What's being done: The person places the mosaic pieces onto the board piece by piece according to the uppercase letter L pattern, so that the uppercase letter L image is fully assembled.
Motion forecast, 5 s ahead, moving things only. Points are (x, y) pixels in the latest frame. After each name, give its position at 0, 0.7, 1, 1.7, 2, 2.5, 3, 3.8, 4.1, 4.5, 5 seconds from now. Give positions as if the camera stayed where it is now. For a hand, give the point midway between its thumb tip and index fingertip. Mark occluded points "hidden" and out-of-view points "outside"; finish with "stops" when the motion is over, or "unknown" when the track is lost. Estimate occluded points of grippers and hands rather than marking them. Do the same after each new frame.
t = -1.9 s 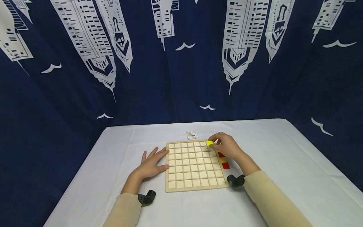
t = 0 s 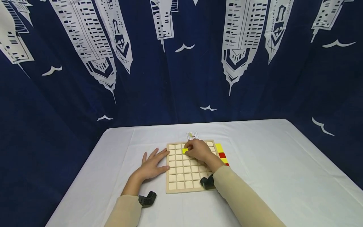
yellow square tile: (218, 146) (218, 146) (218, 146) (218, 146) (218, 146) (219, 145) (221, 145) (211, 144) (205, 146) (196, 150) (189, 154)
right hand: (189, 151) (194, 144) (204, 140) (220, 140) (221, 144) (223, 145) (224, 144) (215, 143) (209, 145) (201, 149) (194, 154)

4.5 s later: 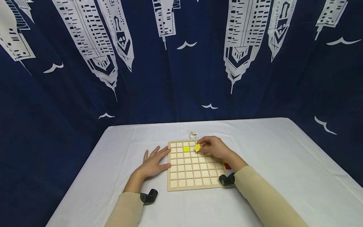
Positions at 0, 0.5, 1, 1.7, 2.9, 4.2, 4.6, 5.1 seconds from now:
yellow square tile: (197, 148) (190, 152) (189, 153) stops
right hand: (203, 147) (195, 152) (194, 153) (193, 153) (214, 142) (226, 149) stops

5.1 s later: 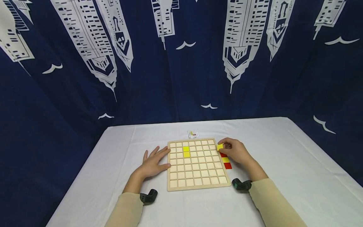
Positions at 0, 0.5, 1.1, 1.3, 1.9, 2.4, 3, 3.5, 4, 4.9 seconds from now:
yellow square tile: (220, 147) (209, 148) (197, 153) (194, 156) (189, 160) stops
right hand: (223, 147) (213, 148) (202, 153) (198, 156) (194, 160) (192, 161) (192, 162) (192, 162) (201, 158) (224, 154)

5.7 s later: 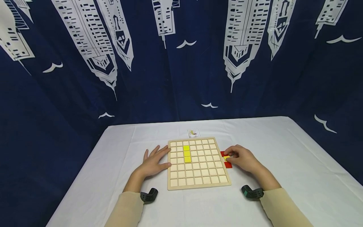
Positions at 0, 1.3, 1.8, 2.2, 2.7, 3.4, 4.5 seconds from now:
yellow square tile: (226, 158) (228, 157) (219, 157) (208, 157) (195, 162) (189, 165) (188, 166)
right hand: (230, 157) (232, 158) (223, 157) (212, 157) (199, 163) (193, 166) (201, 159)

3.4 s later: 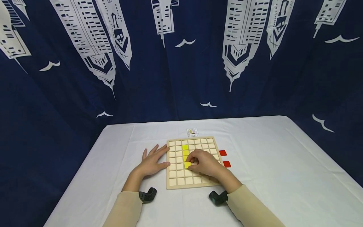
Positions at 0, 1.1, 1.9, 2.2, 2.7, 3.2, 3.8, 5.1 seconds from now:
red square tile: (223, 153) (223, 153) (223, 153) (223, 153) (222, 153) (223, 153) (220, 152) (200, 162)
right hand: (191, 166) (200, 159) (221, 147) (225, 149) (226, 152) (226, 153) (224, 152) (203, 163)

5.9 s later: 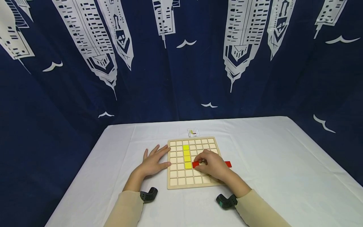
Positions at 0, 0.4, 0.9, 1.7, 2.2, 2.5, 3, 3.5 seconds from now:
red square tile: (229, 164) (229, 164) (229, 164) (229, 164) (229, 164) (227, 163) (226, 160) (215, 157)
right hand: (199, 166) (199, 165) (205, 159) (224, 158) (229, 163) (229, 164) (228, 160) (219, 158)

